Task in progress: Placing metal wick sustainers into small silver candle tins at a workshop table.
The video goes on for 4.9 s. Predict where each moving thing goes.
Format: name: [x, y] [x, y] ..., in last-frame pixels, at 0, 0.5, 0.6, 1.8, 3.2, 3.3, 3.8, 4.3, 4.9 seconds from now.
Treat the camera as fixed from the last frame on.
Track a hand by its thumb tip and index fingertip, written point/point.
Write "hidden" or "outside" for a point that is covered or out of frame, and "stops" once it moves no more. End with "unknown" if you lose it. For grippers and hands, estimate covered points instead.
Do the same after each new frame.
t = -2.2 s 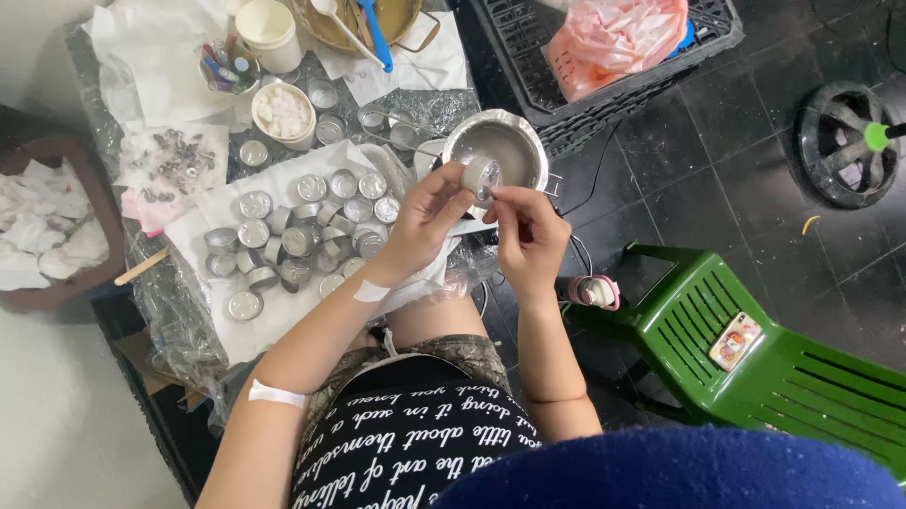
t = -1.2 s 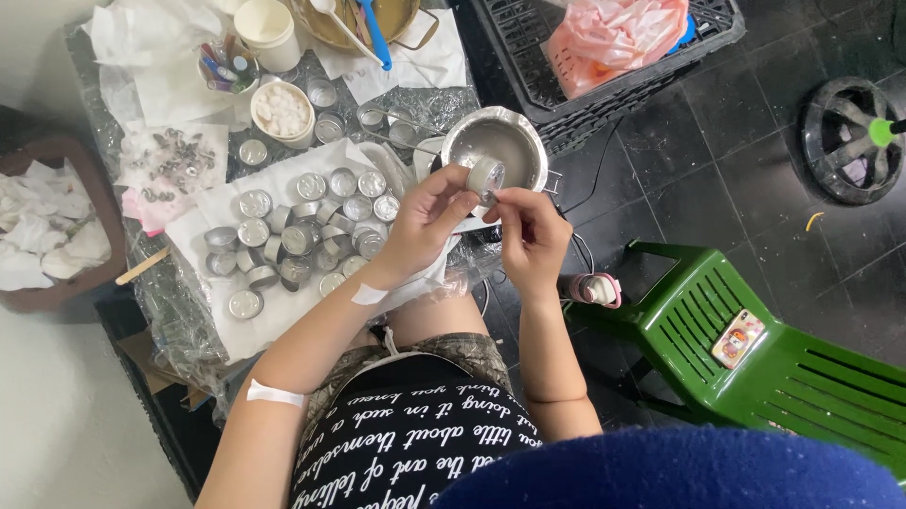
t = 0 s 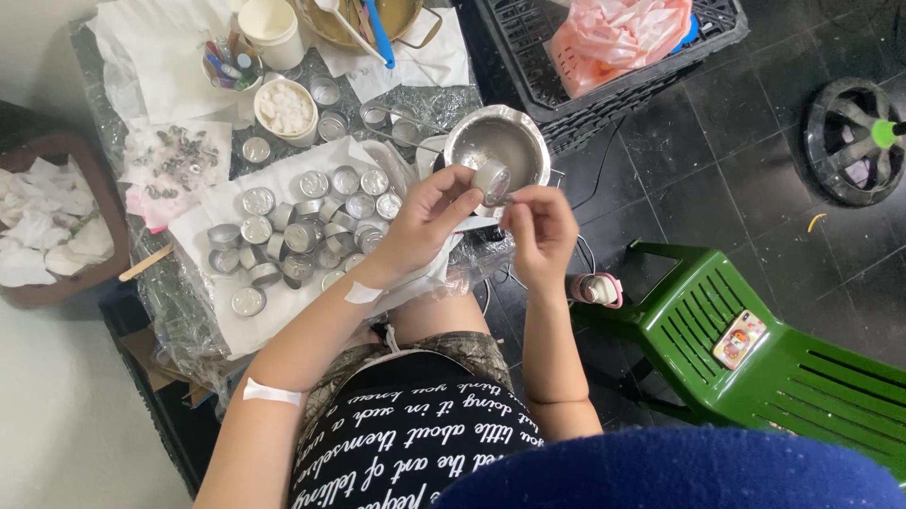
small silver candle tin: [256, 148] [256, 148] [256, 148] [256, 148] [351, 257] [371, 254] [398, 233] [366, 241] hidden
left hand: [477, 198]/[486, 191] [464, 189]/[472, 182] [479, 196]/[476, 188] [292, 202]/[283, 184] [328, 249]/[375, 237] [348, 248]/[385, 236] [352, 253]/[364, 238] [376, 264]/[351, 222] [340, 199]/[329, 169]
right hand: [516, 202]/[517, 197] [529, 161]/[542, 162] [533, 165]/[525, 152] [560, 176]/[540, 165] [425, 256]/[422, 236] [408, 264]/[402, 239] [429, 229]/[409, 230] [409, 245]/[401, 243] [432, 239]/[424, 224]

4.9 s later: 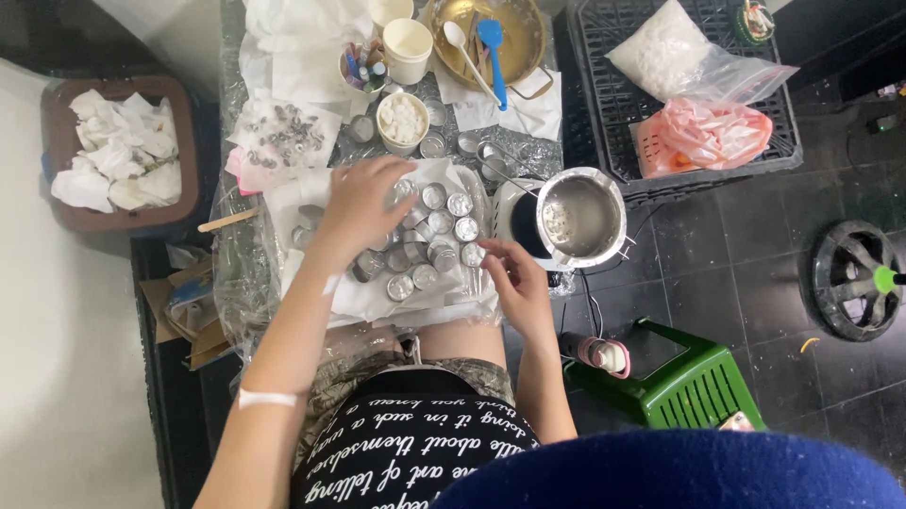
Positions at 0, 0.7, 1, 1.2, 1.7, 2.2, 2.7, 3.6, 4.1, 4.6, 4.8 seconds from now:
small silver candle tin: [433, 146] [442, 133] [475, 233] [476, 252] [466, 274] [477, 249] [476, 270] [477, 277] [476, 277] [475, 270] [474, 269]
left hand: [414, 199]/[413, 169] [444, 158]/[441, 142] [453, 227]/[461, 210] [457, 249]/[467, 230] [463, 287]/[468, 258] [466, 274]/[472, 260] [470, 270]/[475, 257] [482, 282]/[482, 266] [480, 282]/[480, 265] [481, 280]/[480, 262] [483, 274]/[479, 261]
right hand: [488, 259]/[484, 243] [508, 264]/[504, 250] [493, 259]/[494, 234] [493, 263]/[494, 264] [488, 273]/[487, 270] [504, 276]/[510, 251] [501, 279]/[501, 268] [504, 287]/[498, 276] stops

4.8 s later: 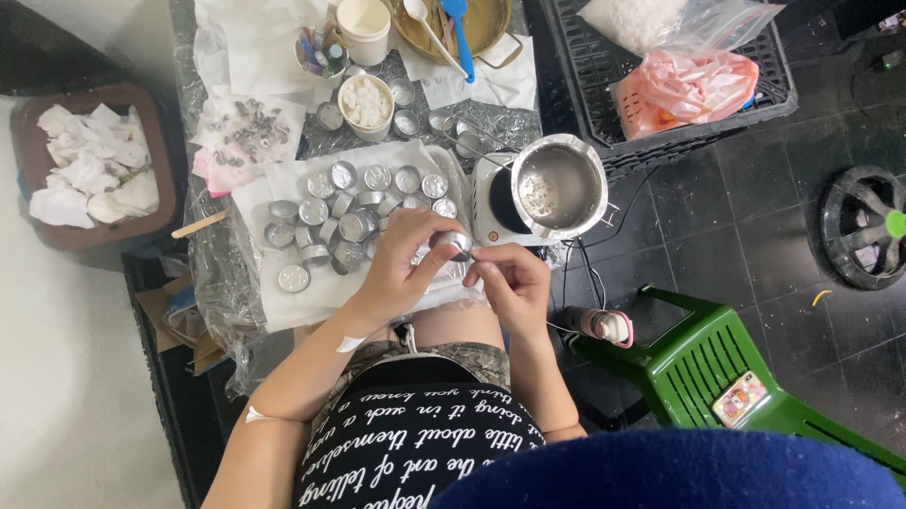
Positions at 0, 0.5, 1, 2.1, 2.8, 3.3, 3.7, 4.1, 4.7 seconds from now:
small silver candle tin: [450, 246] [447, 220] [457, 240] [477, 227] [491, 234] [497, 235] [506, 231] [518, 236] hidden
left hand: [463, 251]/[458, 238] [425, 219]/[448, 219] [435, 230]/[445, 235] [449, 234]/[460, 224] [462, 231]/[475, 225] [470, 236]/[480, 233] [483, 238]/[487, 238] [505, 254]/[510, 246] [434, 146]/[429, 136]
right hand: [483, 264]/[477, 256] [604, 199]/[605, 200] [577, 178]/[586, 199] [550, 227]/[545, 217] [503, 245]/[503, 236] [508, 248]/[506, 241] [515, 245]/[518, 239] [535, 239]/[540, 232] [598, 229]/[603, 219]

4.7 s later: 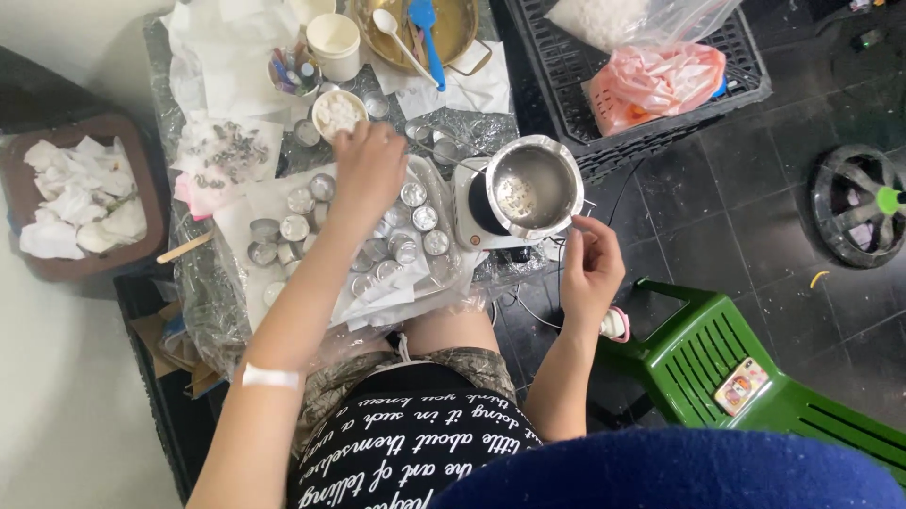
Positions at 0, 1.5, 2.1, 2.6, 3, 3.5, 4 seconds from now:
small silver candle tin: [418, 131] [425, 240] [516, 217] [546, 212] [524, 206] [514, 218] [521, 220]
left hand: [407, 160]/[401, 151] [434, 254]/[419, 257] [519, 236]/[505, 240] [550, 235]/[538, 236] [522, 222]/[515, 224] [496, 217]/[520, 208] [505, 223]/[510, 230]
right hand: [573, 233]/[577, 222] [446, 254]/[446, 239] [526, 237]/[528, 224] [552, 229]/[552, 216] [573, 206]/[578, 195] [570, 208]/[571, 190] [529, 241]/[532, 237]

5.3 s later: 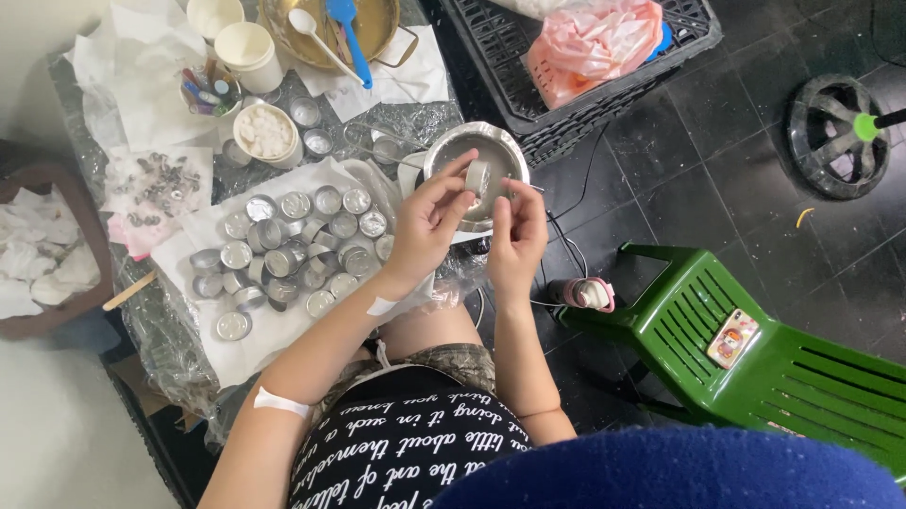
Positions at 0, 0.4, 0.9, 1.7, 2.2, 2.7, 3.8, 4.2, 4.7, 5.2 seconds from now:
small silver candle tin: [477, 177] [472, 181] [455, 190] [463, 182] [473, 177] [467, 187] [462, 184] [469, 189] [479, 198] [454, 202]
left hand: [470, 198]/[474, 196] [472, 208]/[471, 200] [442, 205]/[457, 196] [447, 192]/[459, 177] [459, 191]/[468, 189] [457, 201]/[466, 196] [463, 204]/[464, 194] [468, 214]/[460, 210] [473, 220]/[461, 218] [428, 212]/[441, 208]
right hand: [502, 200]/[504, 186] [491, 199]/[493, 194] [507, 199]/[505, 179] [482, 213]/[480, 205] [497, 201]/[499, 193] [488, 215]/[489, 207] [503, 209]/[503, 192] [489, 219]/[485, 210] [503, 196]/[502, 194] [512, 200]/[507, 165]

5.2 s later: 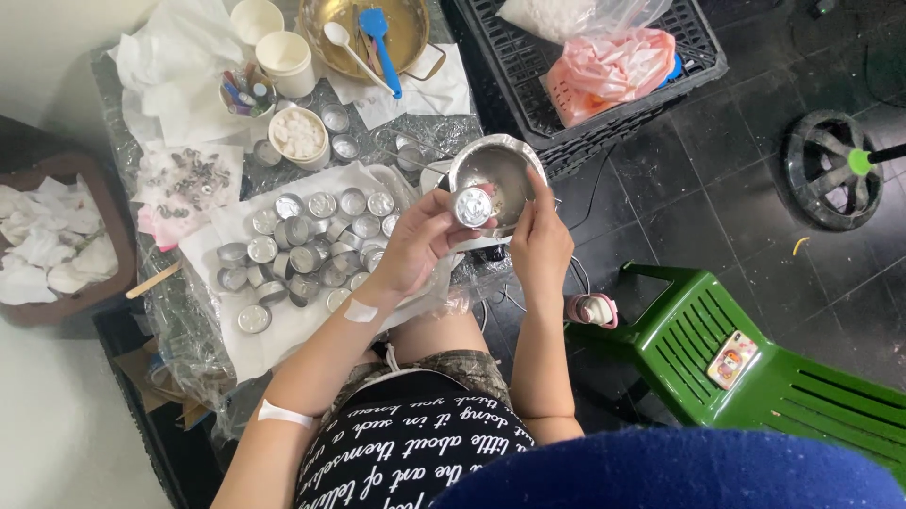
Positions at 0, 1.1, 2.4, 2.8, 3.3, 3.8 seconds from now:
left hand: [449, 215]/[461, 212] [470, 229]/[485, 218] [454, 204]/[468, 203] [453, 204]/[471, 206] [469, 216]/[471, 205] [479, 223]/[474, 213]
right hand: [529, 208]/[526, 174] [493, 239]/[492, 232] [514, 213]/[513, 197] [508, 217]/[509, 221] [489, 225]/[488, 224] [499, 219]/[499, 225]

